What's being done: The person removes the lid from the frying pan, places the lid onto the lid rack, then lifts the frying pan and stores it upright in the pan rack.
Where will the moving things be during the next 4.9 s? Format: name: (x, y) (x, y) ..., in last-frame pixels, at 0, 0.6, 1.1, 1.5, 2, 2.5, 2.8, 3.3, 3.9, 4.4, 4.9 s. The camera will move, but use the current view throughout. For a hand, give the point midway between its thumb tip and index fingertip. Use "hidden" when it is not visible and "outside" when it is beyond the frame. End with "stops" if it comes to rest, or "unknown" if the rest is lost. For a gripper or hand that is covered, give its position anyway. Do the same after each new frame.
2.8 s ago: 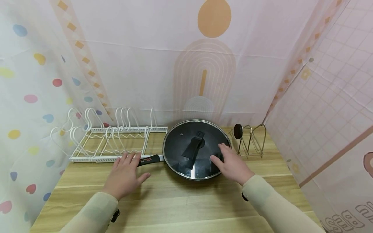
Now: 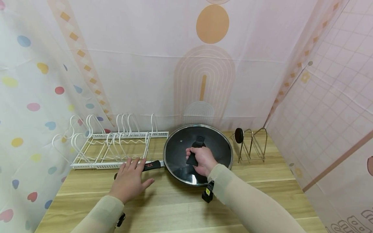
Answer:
glass pan lid with black handle: (198, 154) (203, 151) (206, 150) (210, 147) (215, 144) (220, 141) (224, 139) (232, 135) (239, 132) (245, 130) (252, 128)
right hand: (182, 147) (187, 146) (190, 144) (193, 142) (196, 139) (201, 137) (204, 136) (210, 133) (218, 129) (223, 129) (229, 127)

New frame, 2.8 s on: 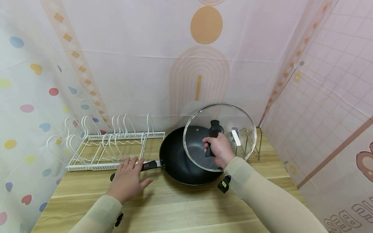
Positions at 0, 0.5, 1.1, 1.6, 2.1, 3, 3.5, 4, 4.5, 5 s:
glass pan lid with black handle: (220, 138) (228, 134) (235, 132) (240, 129) (247, 127) (259, 125) (264, 124) (269, 124) (274, 123) (278, 123)
right hand: (200, 135) (206, 132) (214, 129) (219, 128) (225, 127) (236, 124) (244, 123) (249, 122) (254, 122) (257, 122)

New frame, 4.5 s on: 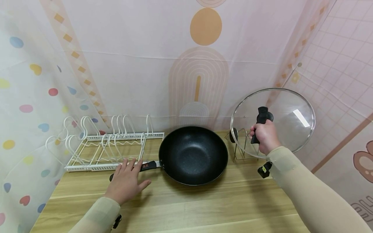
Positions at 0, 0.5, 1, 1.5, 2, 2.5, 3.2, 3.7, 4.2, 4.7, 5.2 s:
glass pan lid with black handle: (273, 123) (277, 123) (280, 122) (282, 122) (284, 123) (285, 124) (286, 126) (288, 127) (288, 127) (283, 126) (278, 126)
right hand: (252, 122) (255, 122) (258, 122) (261, 122) (263, 123) (264, 125) (264, 125) (264, 126) (258, 128) (254, 129) (250, 129)

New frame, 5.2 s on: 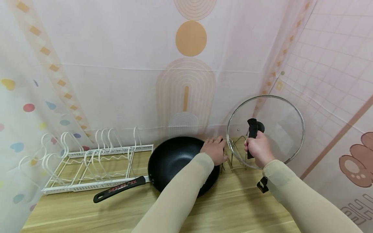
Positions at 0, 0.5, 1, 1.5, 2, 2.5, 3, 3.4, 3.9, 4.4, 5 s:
glass pan lid with black handle: (266, 132) (261, 133) (258, 134) (255, 136) (253, 137) (250, 140) (248, 143) stops
right hand: (239, 136) (235, 139) (231, 141) (230, 144) (228, 146) stops

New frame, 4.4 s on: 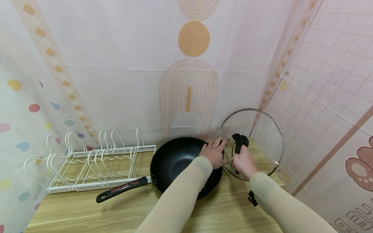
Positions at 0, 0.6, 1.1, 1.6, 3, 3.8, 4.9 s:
glass pan lid with black handle: (251, 145) (251, 145) (250, 145) (249, 144) (248, 142) (245, 140) (244, 139)
right hand: (230, 148) (230, 148) (229, 147) (229, 147) (227, 146) (224, 146) (221, 148)

